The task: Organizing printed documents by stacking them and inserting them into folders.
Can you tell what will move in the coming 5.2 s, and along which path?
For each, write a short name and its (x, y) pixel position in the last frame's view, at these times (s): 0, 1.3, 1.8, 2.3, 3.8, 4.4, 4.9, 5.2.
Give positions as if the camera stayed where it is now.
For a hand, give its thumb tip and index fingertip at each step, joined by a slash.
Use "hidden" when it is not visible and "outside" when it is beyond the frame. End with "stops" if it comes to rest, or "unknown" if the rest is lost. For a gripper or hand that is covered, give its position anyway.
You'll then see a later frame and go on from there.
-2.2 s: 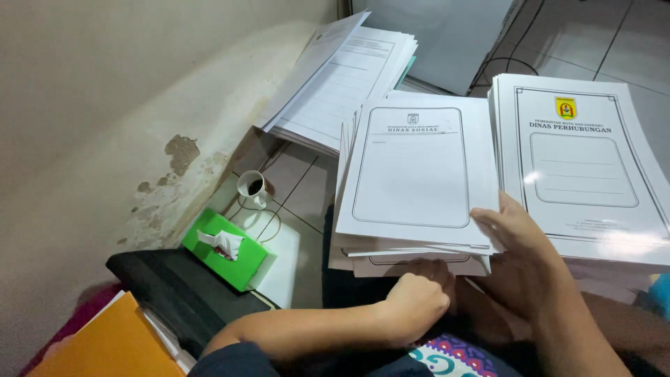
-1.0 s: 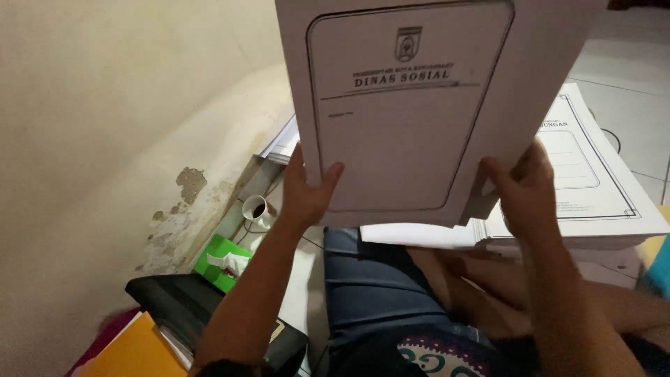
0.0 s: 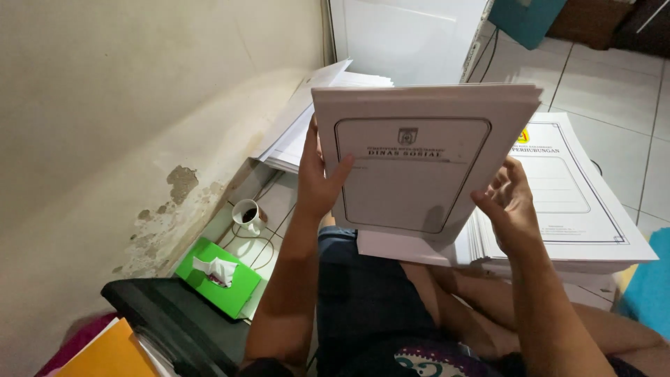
stack of white Dinas Sosial folders: (406, 168) (432, 160) (426, 161) (567, 118) (539, 178) stops
stack of white folders with round ministry logo: (293, 131) (293, 131) (293, 131) (293, 131) (293, 131) (321, 109) (302, 109) (311, 108)
left hand: (350, 156)/(322, 116) (368, 164)/(367, 150) (368, 192)/(360, 172) (486, 175)/(475, 162) (347, 168)/(343, 133) (317, 163)/(321, 154) (345, 162)/(338, 156) (315, 165)/(297, 168)
right hand: (473, 196)/(489, 159) (488, 187)/(499, 158) (464, 196)/(473, 176) (639, 161)/(663, 152) (575, 215)/(593, 183) (401, 245)/(391, 247) (397, 244)/(389, 242) (400, 218)/(399, 205)

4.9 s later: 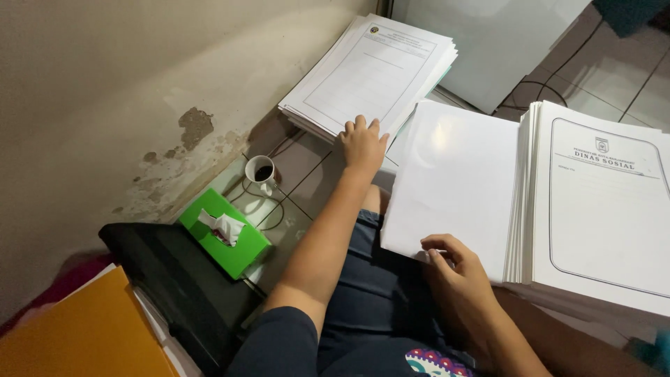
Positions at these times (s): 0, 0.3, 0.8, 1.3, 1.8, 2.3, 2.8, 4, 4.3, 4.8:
stack of white folders with round ministry logo: (368, 75) (370, 78) (375, 72) (397, 53) (602, 110) (505, 162) (497, 176) (504, 157) (487, 163) outside
left hand: (383, 138)/(376, 129) (349, 136)/(326, 133) (347, 109)/(346, 122) (389, 142)/(359, 137) (368, 170)/(355, 125) (418, 150)/(403, 116) (429, 167)/(399, 92) (441, 156)/(438, 125) (416, 198)/(409, 180) (619, 199)/(588, 178)
right hand: (432, 251)/(422, 246) (439, 220)/(441, 206) (449, 220)/(448, 210) (493, 181)/(466, 170) (625, 201)/(635, 168) (565, 216)/(583, 179) (577, 243)/(592, 216) (612, 212)/(629, 176) (532, 235)/(540, 209) outside

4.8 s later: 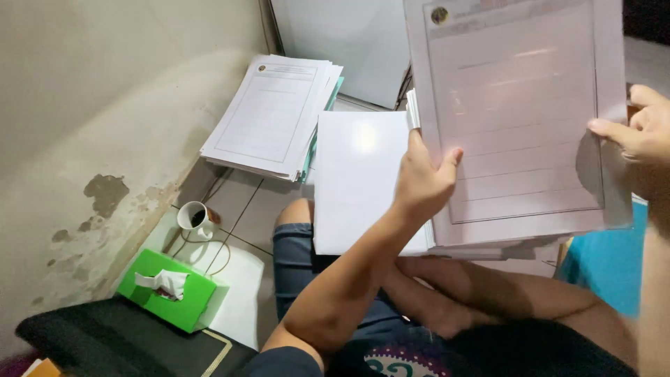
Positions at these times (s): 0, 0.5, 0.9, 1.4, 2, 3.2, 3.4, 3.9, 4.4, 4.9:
stack of white folders with round ministry logo: (518, 110) (496, 163) (492, 158) (519, 165) stops
stack of white folders with round ministry logo: (270, 113) (270, 113) (270, 113) (270, 113) (270, 113) (230, 105) (324, 115) (368, 145) (361, 136) (366, 129)
left hand: (451, 151)/(433, 141) (454, 173)/(418, 152) (440, 170)/(409, 162) (413, 161)/(407, 151) (260, 164)/(255, 169) (242, 181)/(218, 161) (121, 196)/(195, 133) (306, 169)/(284, 133) (280, 155)/(261, 123) (300, 159)/(290, 139)
right hand: (585, 126)/(590, 107) (548, 165)/(541, 144) (579, 144)/(584, 141) (591, 153)/(584, 151) (295, 158)/(308, 157) (313, 105)/(311, 91) (392, 121)/(402, 86) (435, 184)/(457, 143) (419, 170)/(437, 129) (412, 154)/(425, 116)

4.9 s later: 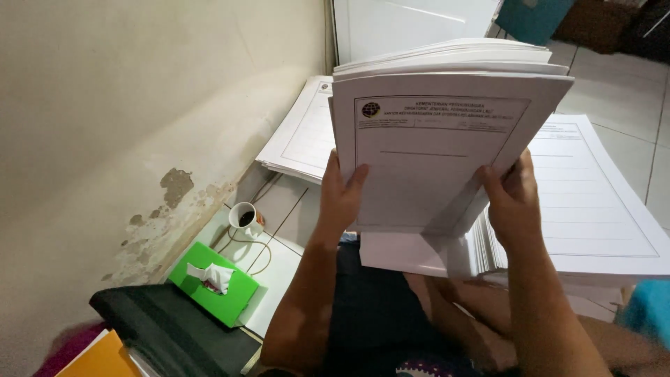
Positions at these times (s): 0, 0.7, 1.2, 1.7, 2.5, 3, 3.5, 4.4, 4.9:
stack of white folders with round ministry logo: (429, 147) (438, 163) (436, 149) (429, 155) (444, 133) (569, 182) (559, 186) (566, 184) (566, 184)
left hand: (371, 168)/(364, 149) (368, 158)/(331, 106) (375, 167)/(372, 163) (365, 177)/(358, 151) (393, 183)/(375, 163) (513, 197)/(501, 196) (513, 203)/(481, 178) (483, 201)/(479, 174) (317, 175)/(314, 182)
right hand: (482, 173)/(499, 138) (508, 187)/(517, 151) (498, 181)/(505, 148) (485, 192)/(503, 156) (526, 196)/(539, 166) (636, 192)/(632, 185) (620, 195)/(626, 175) (543, 215)/(567, 191) (391, 238)/(388, 215)

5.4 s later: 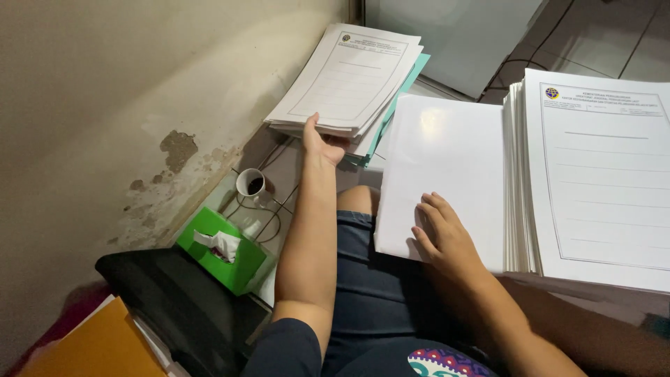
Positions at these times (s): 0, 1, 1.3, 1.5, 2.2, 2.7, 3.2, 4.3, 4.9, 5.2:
thick stack of white folders with round ministry logo: (349, 80) (500, 132) (488, 146) (466, 147) (479, 144) (492, 177) (485, 173) (487, 169) (480, 145) outside
left hand: (316, 114)/(329, 125) (269, 184)/(350, 134) (387, 167)/(353, 110) (373, 169)/(346, 118) (424, 149)/(386, 105) (419, 161)/(370, 88) (418, 158)/(393, 111) (409, 164)/(388, 117) (399, 188)/(391, 172) (577, 165)/(536, 138)
right hand: (411, 228)/(418, 206) (594, 156)/(584, 126) (552, 202)/(602, 160) (522, 204)/(558, 161) (549, 166)/(567, 129) (608, 181)/outside (600, 180)/outside (560, 183)/(573, 146) (550, 203)/(564, 201) outside

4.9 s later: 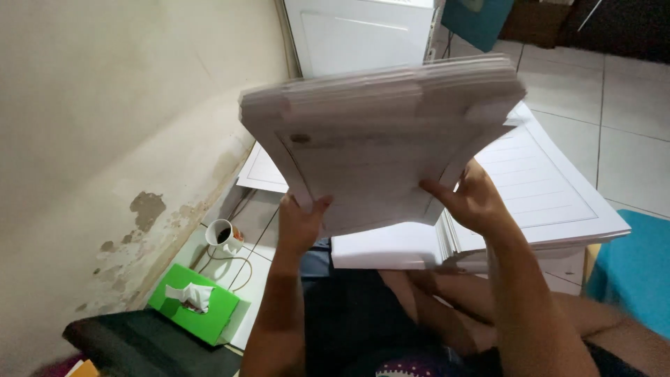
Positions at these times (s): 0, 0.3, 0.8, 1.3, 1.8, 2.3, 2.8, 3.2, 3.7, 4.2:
thick stack of white folders with round ministry logo: (377, 152) (494, 125) (516, 166) (512, 165) (512, 161) (504, 169) stops
thin stack of white folders with round ministry logo: (260, 170) (260, 170) (260, 170) (260, 170) (260, 170) (260, 170) (260, 170) (260, 170) (260, 170) (295, 130)
left hand: (330, 196)/(324, 186) (426, 149)/(408, 140) (467, 173)/(444, 176) (469, 170)/(436, 167) (474, 187)/(436, 175) (311, 181)/(308, 174) (324, 179)/(302, 172) (320, 184)/(300, 174) (324, 177)/(303, 173) (313, 189)/(305, 169)
right hand: (424, 181)/(436, 179) (547, 104)/(549, 96) (548, 159)/(543, 162) (594, 142)/(594, 136) (586, 185)/(570, 163) (426, 256)/(406, 213) (342, 222)/(336, 212) (348, 221)/(341, 214) (375, 200)/(367, 190) (370, 206)/(364, 192)

